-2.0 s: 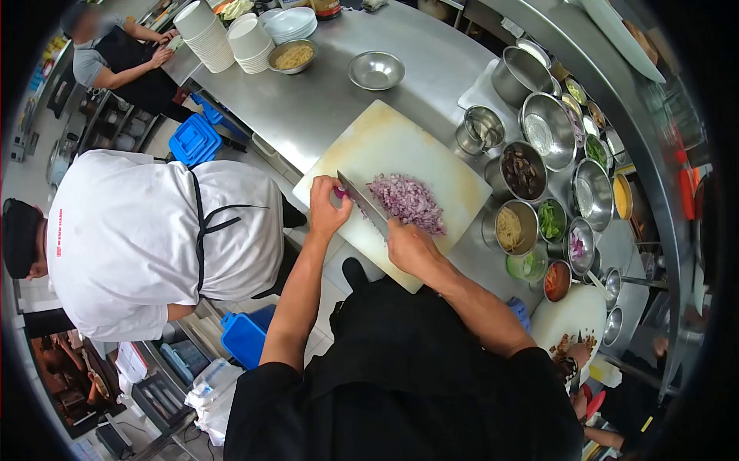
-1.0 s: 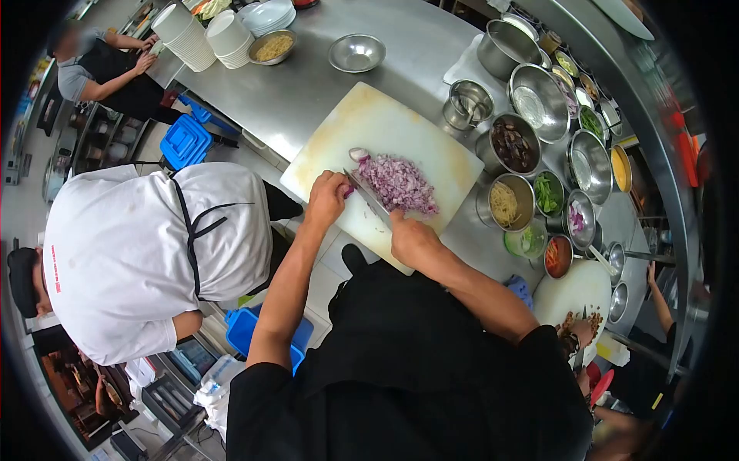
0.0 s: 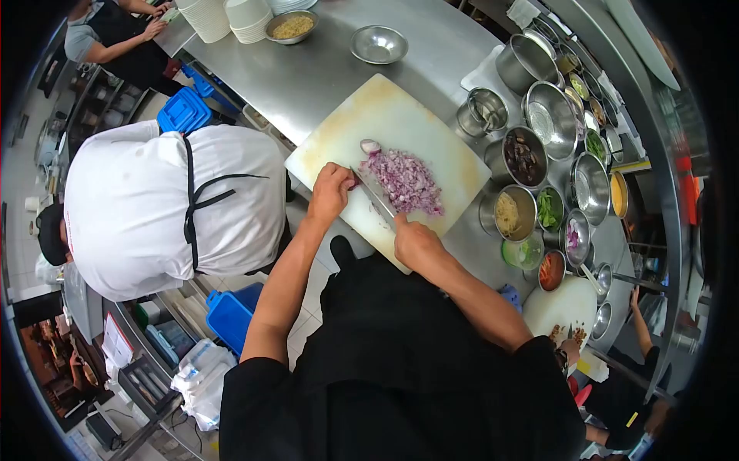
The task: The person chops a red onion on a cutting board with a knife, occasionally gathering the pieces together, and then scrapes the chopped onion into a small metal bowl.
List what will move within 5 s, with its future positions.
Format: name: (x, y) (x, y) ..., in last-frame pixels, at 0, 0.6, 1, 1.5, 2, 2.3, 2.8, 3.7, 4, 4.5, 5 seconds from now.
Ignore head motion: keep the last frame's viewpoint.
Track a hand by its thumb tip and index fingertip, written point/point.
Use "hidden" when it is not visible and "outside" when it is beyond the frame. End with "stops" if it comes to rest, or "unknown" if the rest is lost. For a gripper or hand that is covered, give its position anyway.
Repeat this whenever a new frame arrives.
red onion piece: (351, 182) (351, 180) (351, 180) (352, 179) (353, 178) (352, 179) (353, 179) (370, 192) stops
left hand: (349, 178)/(350, 175) (348, 179)/(347, 175) (345, 180)/(346, 177) (342, 182)/(344, 180) (344, 183)/(342, 181) (344, 182)/(344, 181) (344, 183)/(344, 181) (371, 192)/(368, 181) (367, 194)/(366, 185) stops
right hand: (404, 234)/(404, 223) (405, 237)/(406, 225) (400, 236)/(401, 225) (401, 237)/(401, 227) (402, 237)/(403, 227) (406, 237)/(407, 226) (406, 241)/(406, 228) (419, 232)/(419, 222) (413, 228)/(413, 218) stops

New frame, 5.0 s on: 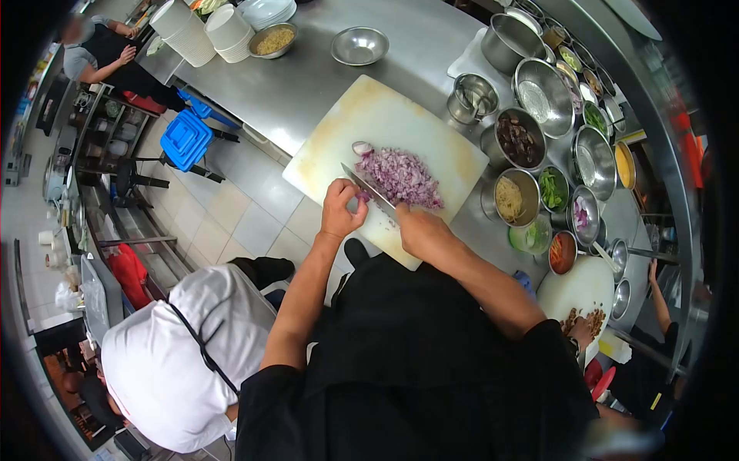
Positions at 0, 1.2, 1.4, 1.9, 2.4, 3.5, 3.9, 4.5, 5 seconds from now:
red onion piece: (363, 149) (363, 149) (363, 149) (363, 149) (363, 149) (345, 178) stops
left hand: (360, 196)/(357, 190) (360, 196)/(359, 189) (357, 196)/(356, 190) (356, 195)/(355, 190) (354, 196)/(352, 192) (343, 171)/(345, 166) (341, 171)/(344, 167) (341, 175)/(342, 171) (339, 175)/(340, 172)
right hand: (407, 223)/(405, 215) (408, 214)/(408, 206) (408, 223)/(407, 213) (399, 224)/(399, 216) (393, 220)/(394, 213) (404, 220)/(403, 206) (401, 223)/(400, 210) (397, 230)/(399, 219) (393, 231)/(394, 221)

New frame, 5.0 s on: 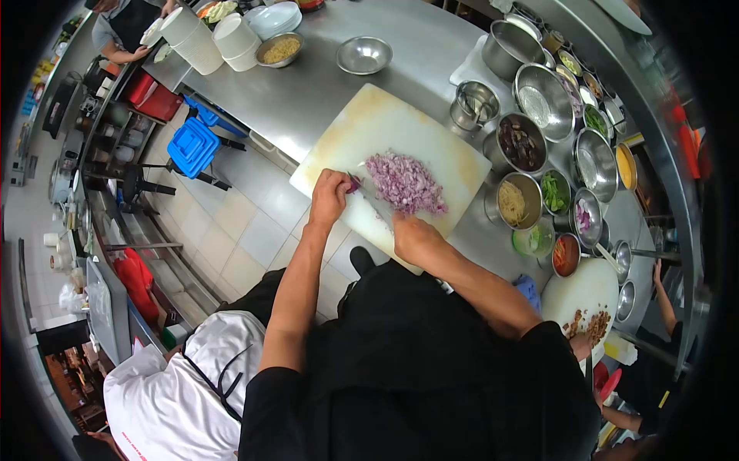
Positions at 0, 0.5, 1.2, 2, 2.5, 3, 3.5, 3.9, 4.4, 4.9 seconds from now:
large kitchen knife: (378, 206) (377, 206) (370, 206) (368, 204) (383, 217) (394, 200) (394, 201) (391, 206) (390, 212) (391, 225)
left hand: (345, 181)/(346, 178) (343, 182)/(345, 180) (341, 184)/(342, 182) (340, 185)/(341, 184) (343, 187)/(343, 182) (374, 198)/(371, 190) (373, 199)/(366, 195) (370, 202)/(368, 200) (369, 203)/(369, 202) (341, 188)/(362, 175)
right hand: (399, 235)/(400, 226) (397, 238)/(400, 226) (395, 236)/(396, 226) (401, 233)/(397, 222) (407, 239)/(410, 232) (421, 230)/(421, 221) (423, 232)/(423, 224) (416, 234)/(415, 226) (417, 243)/(417, 236) (419, 246)/(421, 244)

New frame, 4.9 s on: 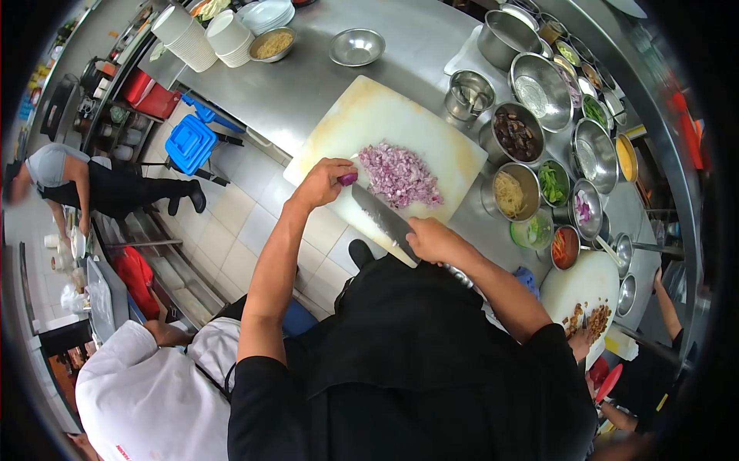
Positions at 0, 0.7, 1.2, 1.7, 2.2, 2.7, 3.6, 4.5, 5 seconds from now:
large kitchen knife: (383, 217) (382, 190) (381, 189) (378, 188) (371, 189) (374, 194) (379, 189) (376, 194) (375, 194)
red onion piece: (348, 177) (367, 193) (368, 194) (369, 194) (366, 195) (365, 196) (370, 192) hidden hidden
left hand: (334, 181)/(355, 167) (367, 194)/(368, 183) (367, 194)/(367, 183) (365, 196)/(364, 188) (364, 193)/(361, 186) (364, 196)/(361, 189) (365, 192)/(366, 185) (359, 190)/(361, 187) (356, 191)/(358, 187)
right hand: (412, 238)/(415, 236) (409, 216)/(409, 210) (413, 217)/(414, 211) (411, 216)/(410, 208) (401, 214)/(400, 207) (406, 222)/(405, 213) (407, 215)/(408, 208) (402, 218)/(404, 211) (402, 223)/(404, 217)

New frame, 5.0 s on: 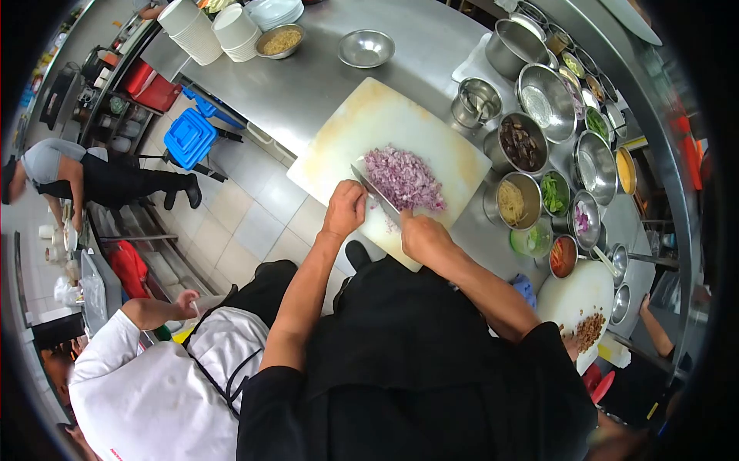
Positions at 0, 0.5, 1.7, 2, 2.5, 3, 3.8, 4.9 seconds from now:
large kitchen knife: (381, 198) (377, 199) (438, 190) (412, 232) (406, 188) (472, 179) (444, 166) (412, 156)
left hand: (361, 193)/(364, 190) (360, 194)/(361, 191) (397, 199)/(395, 158) (347, 166)/(342, 146) (341, 167)/(338, 146) (399, 206)/(386, 145) (363, 155)/(366, 140) (386, 151)/(385, 132)
right hand: (408, 228)/(409, 222) (406, 226)/(406, 219) (472, 209)/(472, 199) (450, 242)/(451, 234) (442, 189)/(440, 182) (469, 220)/(476, 206) (444, 210)/(450, 192) (416, 196)/(417, 203)

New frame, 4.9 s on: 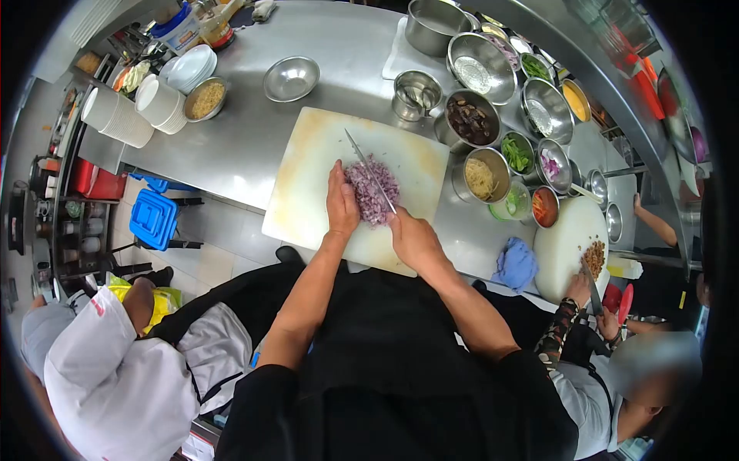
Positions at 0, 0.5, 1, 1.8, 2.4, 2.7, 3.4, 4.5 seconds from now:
large kitchen knife: (374, 176) (414, 176) (382, 182) (407, 184) (366, 189) (356, 185) (412, 175) (367, 176)
left hand: (348, 179)/(339, 159) (367, 148)/(360, 138) (358, 174)/(356, 157) (373, 167)/(376, 165) (350, 183)/(342, 160) (338, 180)/(326, 158) (399, 218)/(396, 195) (341, 179)/(338, 161)
right hand: (392, 214)/(394, 218) (423, 205)/(423, 208) (393, 214)/(396, 221) (412, 214)/(411, 219) (377, 218)/(376, 226) (370, 217)/(372, 223) (426, 208)/(427, 218) (378, 204)/(380, 213)

